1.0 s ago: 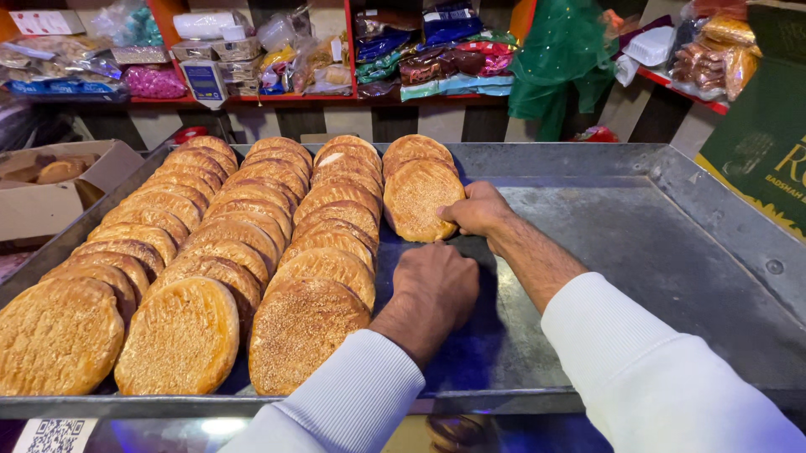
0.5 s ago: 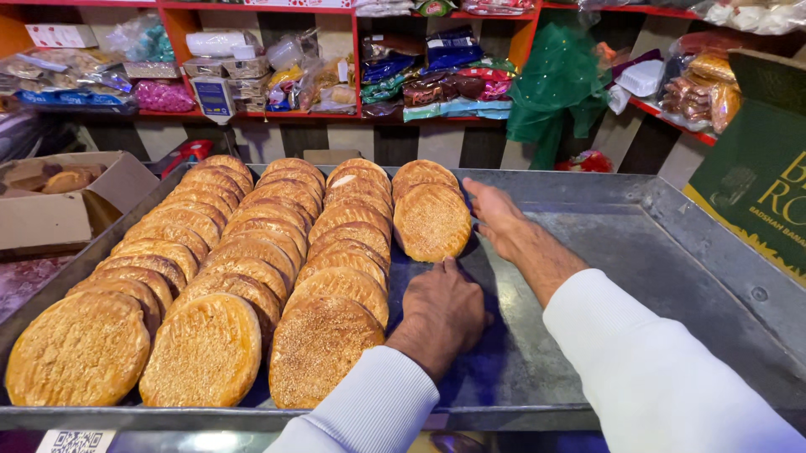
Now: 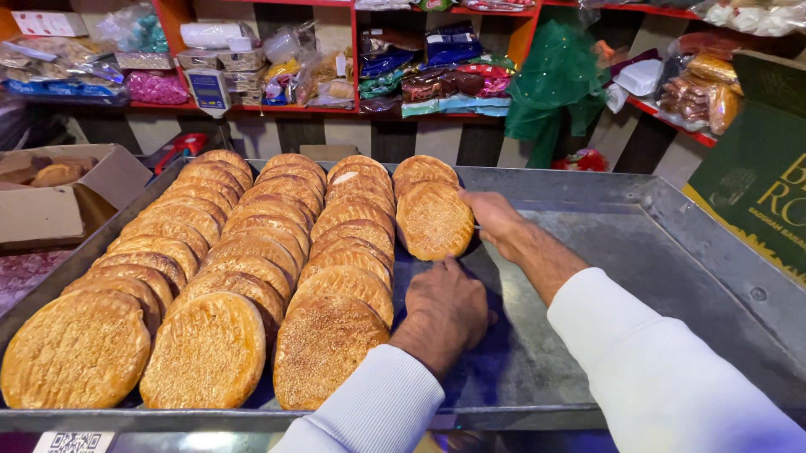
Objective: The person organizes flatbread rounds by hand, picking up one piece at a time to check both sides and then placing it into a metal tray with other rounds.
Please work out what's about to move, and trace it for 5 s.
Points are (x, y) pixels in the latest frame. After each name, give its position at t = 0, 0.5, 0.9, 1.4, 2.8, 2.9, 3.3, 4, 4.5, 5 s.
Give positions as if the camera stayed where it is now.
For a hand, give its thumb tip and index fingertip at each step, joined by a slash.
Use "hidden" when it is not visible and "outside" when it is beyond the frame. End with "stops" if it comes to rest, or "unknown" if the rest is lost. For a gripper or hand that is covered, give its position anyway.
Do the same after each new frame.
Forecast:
left hand: (479, 301)/(457, 279) (488, 308)/(459, 283) (477, 296)/(460, 281) (496, 311)/(459, 279) (475, 294)/(470, 284) (468, 310)/(467, 298) (424, 314)/(422, 330) (365, 371)/(366, 389) outside outside
right hand: (454, 185)/(464, 196) (456, 223)/(467, 220) (463, 170)/(477, 187) (470, 175)/(479, 193) (524, 261)/(510, 260) (530, 280)/(515, 280) (539, 301)/(530, 335) (459, 350)/(460, 367) (283, 395)/(281, 418) outside

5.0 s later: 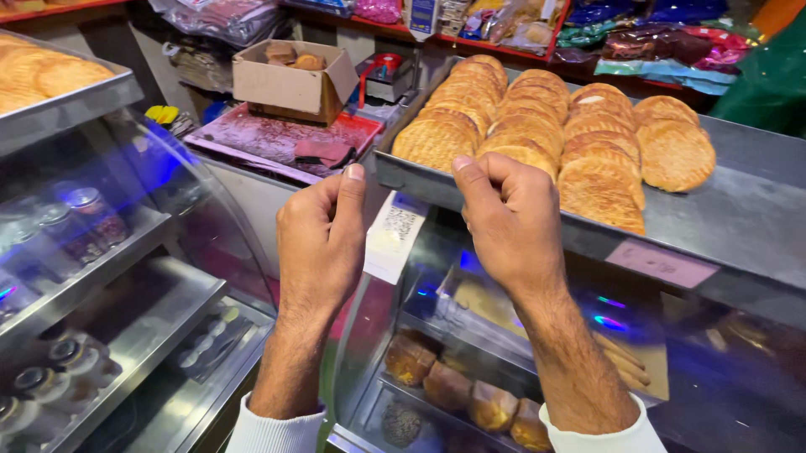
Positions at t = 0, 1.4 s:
left hand: (351, 171)/(359, 226) outside
right hand: (465, 160)/(461, 202) outside/(12, 158)

